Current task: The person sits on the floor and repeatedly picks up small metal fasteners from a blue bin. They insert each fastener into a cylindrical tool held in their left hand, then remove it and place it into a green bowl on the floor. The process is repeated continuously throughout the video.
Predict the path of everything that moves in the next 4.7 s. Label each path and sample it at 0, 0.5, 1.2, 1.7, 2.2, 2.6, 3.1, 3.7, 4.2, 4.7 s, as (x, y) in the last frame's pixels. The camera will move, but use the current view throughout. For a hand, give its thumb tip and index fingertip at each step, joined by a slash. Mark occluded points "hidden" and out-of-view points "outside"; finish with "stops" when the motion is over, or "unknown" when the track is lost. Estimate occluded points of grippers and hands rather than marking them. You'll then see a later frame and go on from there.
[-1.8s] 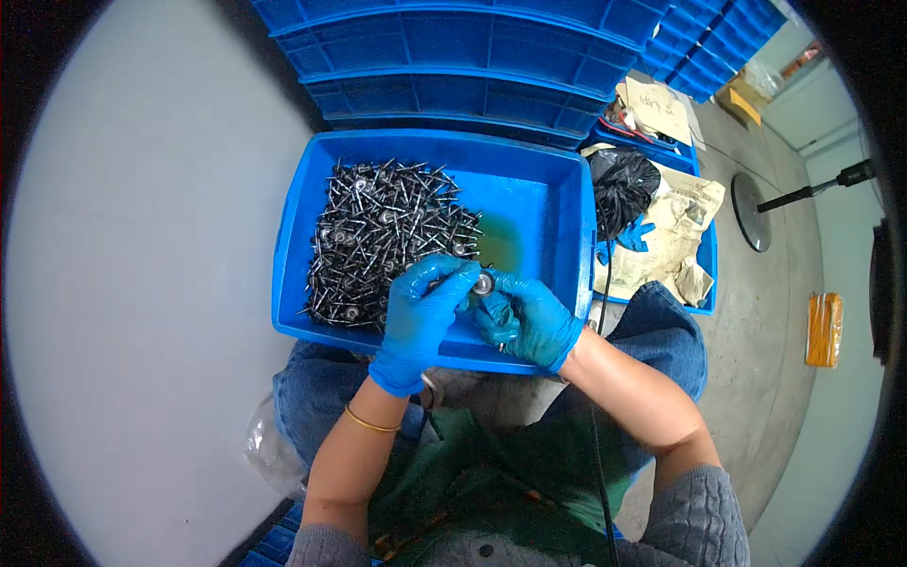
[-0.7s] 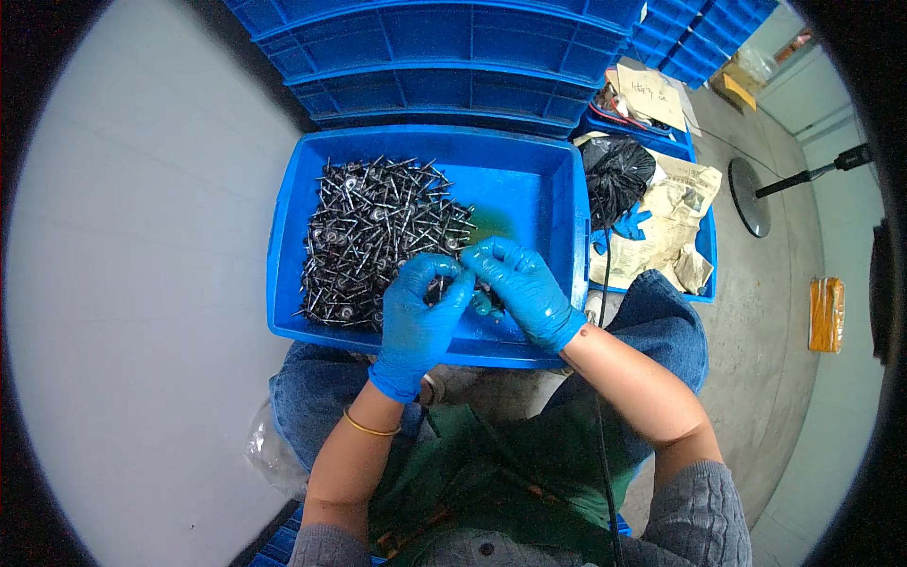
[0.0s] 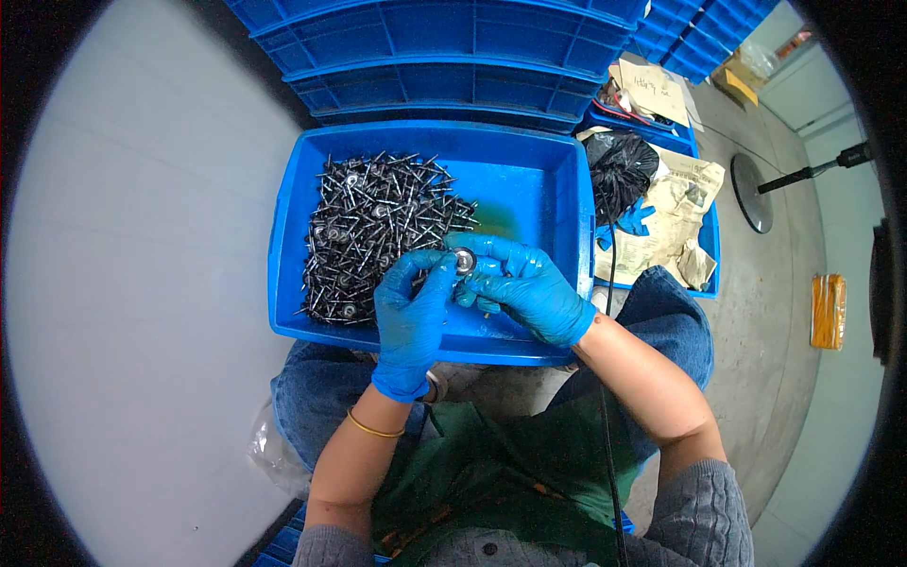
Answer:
metal fastener with round head: hidden hidden (479, 256) (489, 260) (481, 269) (481, 268) (469, 261) (468, 255) (468, 258) (460, 256)
handful of metal fasteners: (418, 283) (382, 276) (413, 282) (453, 282) (440, 279) (443, 278) hidden hidden hidden hidden
left hand: (448, 266)/(449, 263) (367, 238)/(381, 231) (415, 249)/(424, 234) (487, 282)/(482, 245) (469, 267)/(472, 262) (470, 264)/(470, 260) (442, 253)/(454, 251) (454, 254)/(462, 246) (455, 262)/(457, 250) (445, 259)/(450, 252)
right hand: (472, 272)/(452, 249) (481, 219)/(475, 225) (488, 242)/(483, 261) (498, 253)/(493, 262) (493, 248)/(480, 269) (484, 256)/(473, 252) (478, 280)/(461, 245) (477, 272)/(464, 235) (489, 253)/(464, 237) (491, 242)/(466, 245)

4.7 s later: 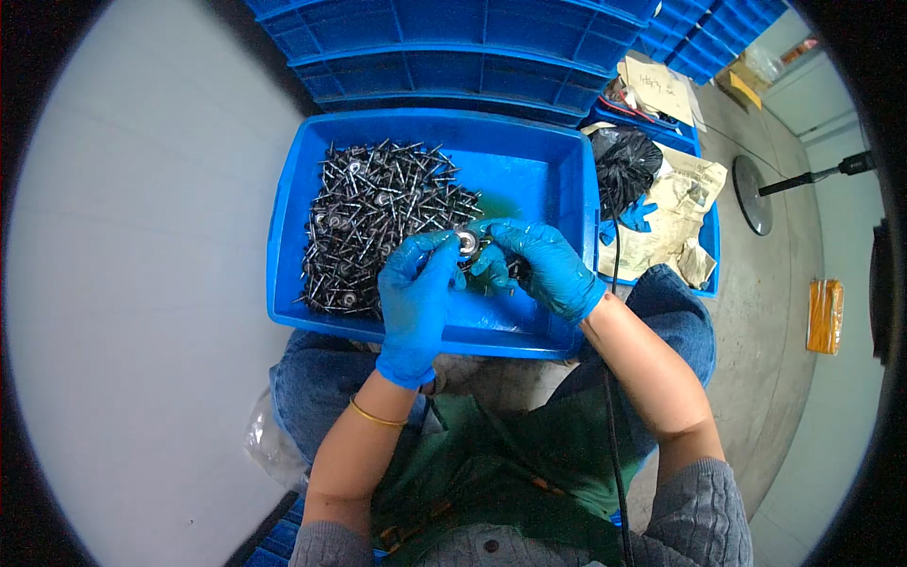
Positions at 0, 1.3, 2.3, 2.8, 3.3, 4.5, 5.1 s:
metal fastener with round head: hidden hidden (470, 237) (469, 251) (485, 266) (480, 253) (472, 250)
handful of metal fasteners: hidden (411, 261) (445, 285) (456, 289) (468, 298) (465, 289) (461, 286)
left hand: (451, 248)/(456, 242) (405, 221)/(414, 219) (457, 256)/(455, 233) (470, 295)/(480, 243) (478, 259)/(493, 268) (477, 264)/(493, 257) (464, 247)/(482, 256)
right hand: (498, 232)/(472, 235) (464, 228)/(472, 222) (494, 234)/(485, 234) (478, 256)/(470, 245) (492, 252)/(479, 245) (496, 243)/(480, 234) (490, 251)/(480, 244)

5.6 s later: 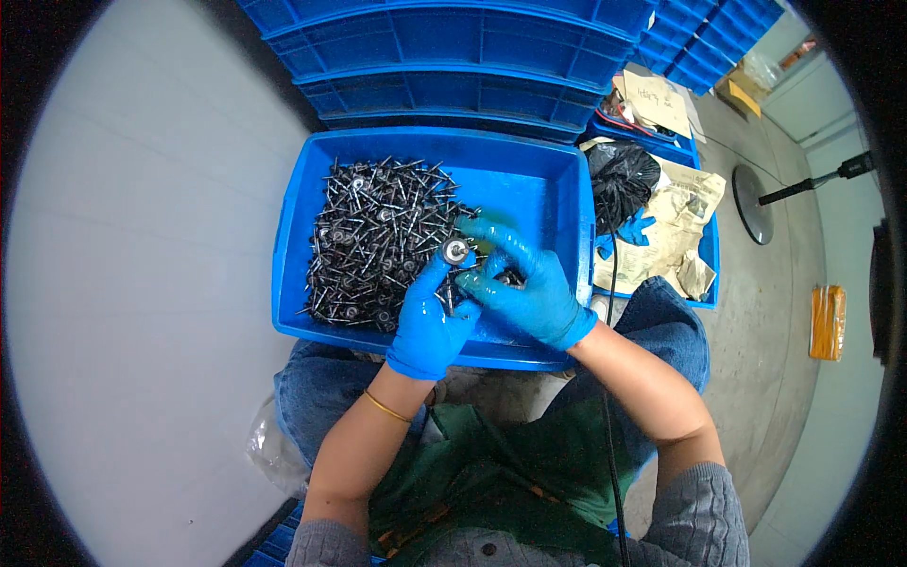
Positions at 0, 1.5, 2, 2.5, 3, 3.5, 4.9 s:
handful of metal fasteners: (451, 291) (456, 297) (455, 295) (350, 269) (354, 263) (436, 287) (378, 263)
left hand: (452, 264)/(469, 245) (454, 259)/(472, 265) (453, 255)/(470, 265) (328, 243)/(342, 235) (333, 234)/(339, 219) (444, 263)/(446, 244) (374, 229)/(382, 226)
right hand: (471, 286)/(469, 227) (496, 276)/(472, 240) (519, 216)/(493, 211) (463, 221)/(458, 214) (436, 213)/(437, 210) (494, 240)/(497, 256) (493, 217)/(473, 222)

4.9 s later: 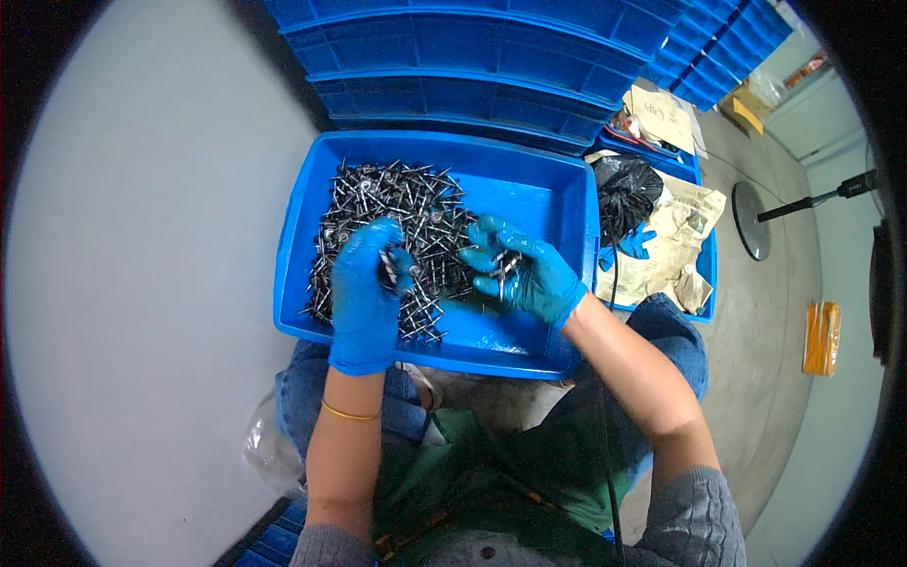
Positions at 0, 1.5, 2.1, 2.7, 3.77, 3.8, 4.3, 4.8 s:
metal fastener with round head: (507, 264) (504, 263) (494, 269) (493, 280) (492, 275) (493, 274) (495, 279) (511, 268)
handful of metal fasteners: (390, 268) (455, 279) (458, 284) (442, 280) (459, 290) (458, 290) (446, 284) (460, 290)
left hand: (388, 234)/(395, 231) (483, 273)/(489, 259) (497, 287)/(492, 262) (476, 277)/(485, 267) (502, 287)/(497, 276) (499, 286)/(495, 277) (480, 276)/(487, 272) (497, 295)/(497, 274)
right hand: (504, 227)/(484, 231) (506, 246)/(489, 266) (497, 257)/(482, 266) (492, 263)/(476, 279) (503, 255)/(489, 274) (503, 253)/(490, 273) (496, 262)/(480, 275) (510, 256)/(490, 267)

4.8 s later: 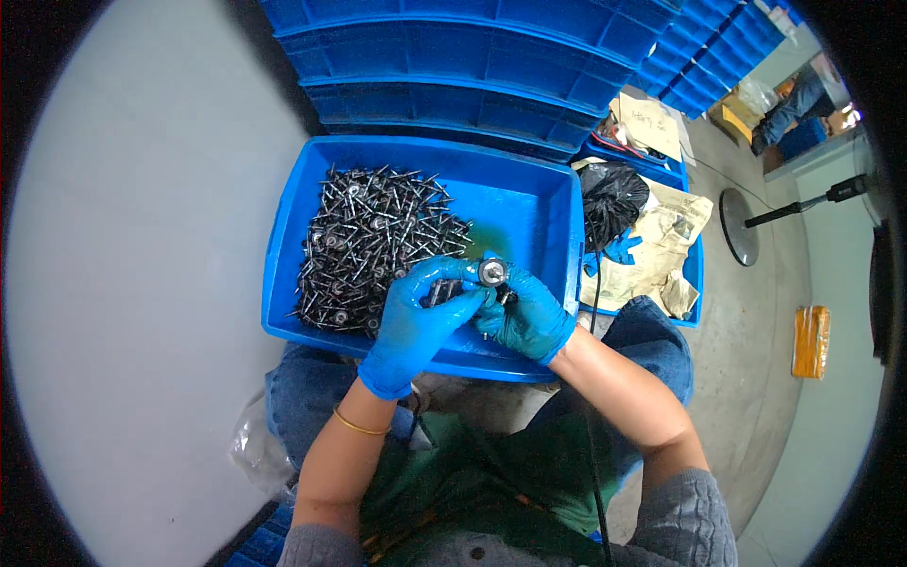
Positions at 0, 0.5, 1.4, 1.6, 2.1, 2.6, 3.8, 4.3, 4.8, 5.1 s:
metal fastener with round head: (493, 271) (489, 270) (478, 289) (475, 293) (492, 284) (497, 274) (446, 274) hidden hidden hidden
handful of metal fasteners: (442, 292) (442, 294) (436, 290) (431, 288) (451, 312) (442, 285) (436, 306) (318, 264) (337, 263) (361, 262)
left hand: (479, 297)/(479, 276) (482, 297)/(478, 277) (467, 288)/(472, 283) (461, 287)/(469, 284) (462, 288)/(475, 279) (471, 286)/(472, 269) (439, 281)/(452, 261) (295, 242)/(307, 228) (317, 237)/(324, 221) (345, 237)/(352, 218)
right hand: (492, 259)/(472, 270) (489, 256)/(474, 266) (474, 274)/(470, 299) (472, 274)/(465, 297) (489, 267)/(475, 282) (496, 257)/(483, 274) (493, 260)/(476, 253) (427, 216)/(428, 207) (410, 214)/(413, 214) (420, 213)/(421, 213)

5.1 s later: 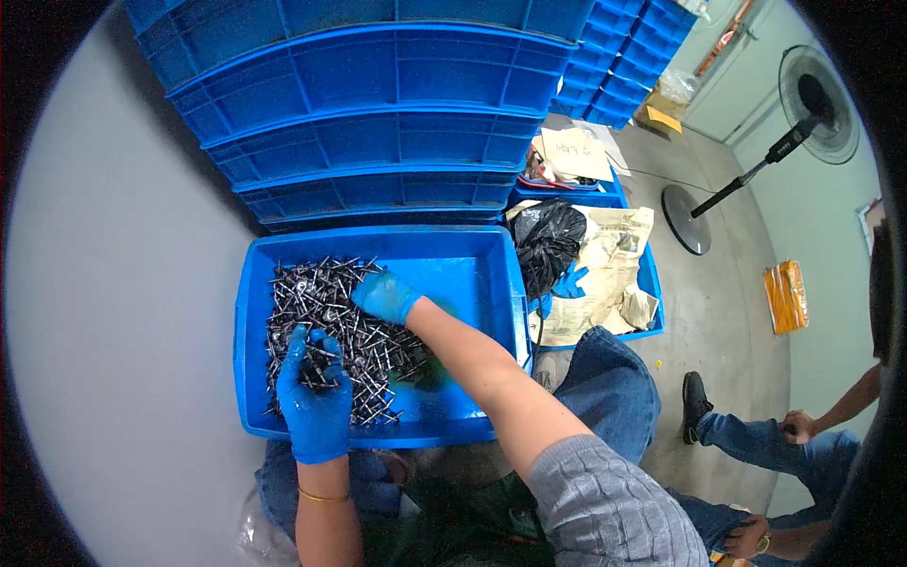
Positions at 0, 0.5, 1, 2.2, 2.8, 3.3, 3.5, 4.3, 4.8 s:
metal fastener with round head: hidden (414, 303) (435, 360) (430, 367) (419, 365) stops
handful of metal fasteners: (317, 366) (346, 370) (399, 385) (385, 382) (377, 389) (411, 399) stops
left hand: (298, 346)/(301, 326) (344, 347)/(341, 326) (434, 387)/(424, 351) (420, 381)/(417, 359) (407, 372)/(404, 362) (432, 407)/(422, 360) (441, 408)/(434, 367) stops
right hand: (368, 297)/(369, 296) (397, 310)/(390, 300) (437, 369)/(430, 358) (431, 382)/(421, 367) (435, 380)/(428, 362) (423, 388)/(407, 354) (431, 378)/(414, 363) (428, 382)/(411, 357) (427, 380)/(410, 356)

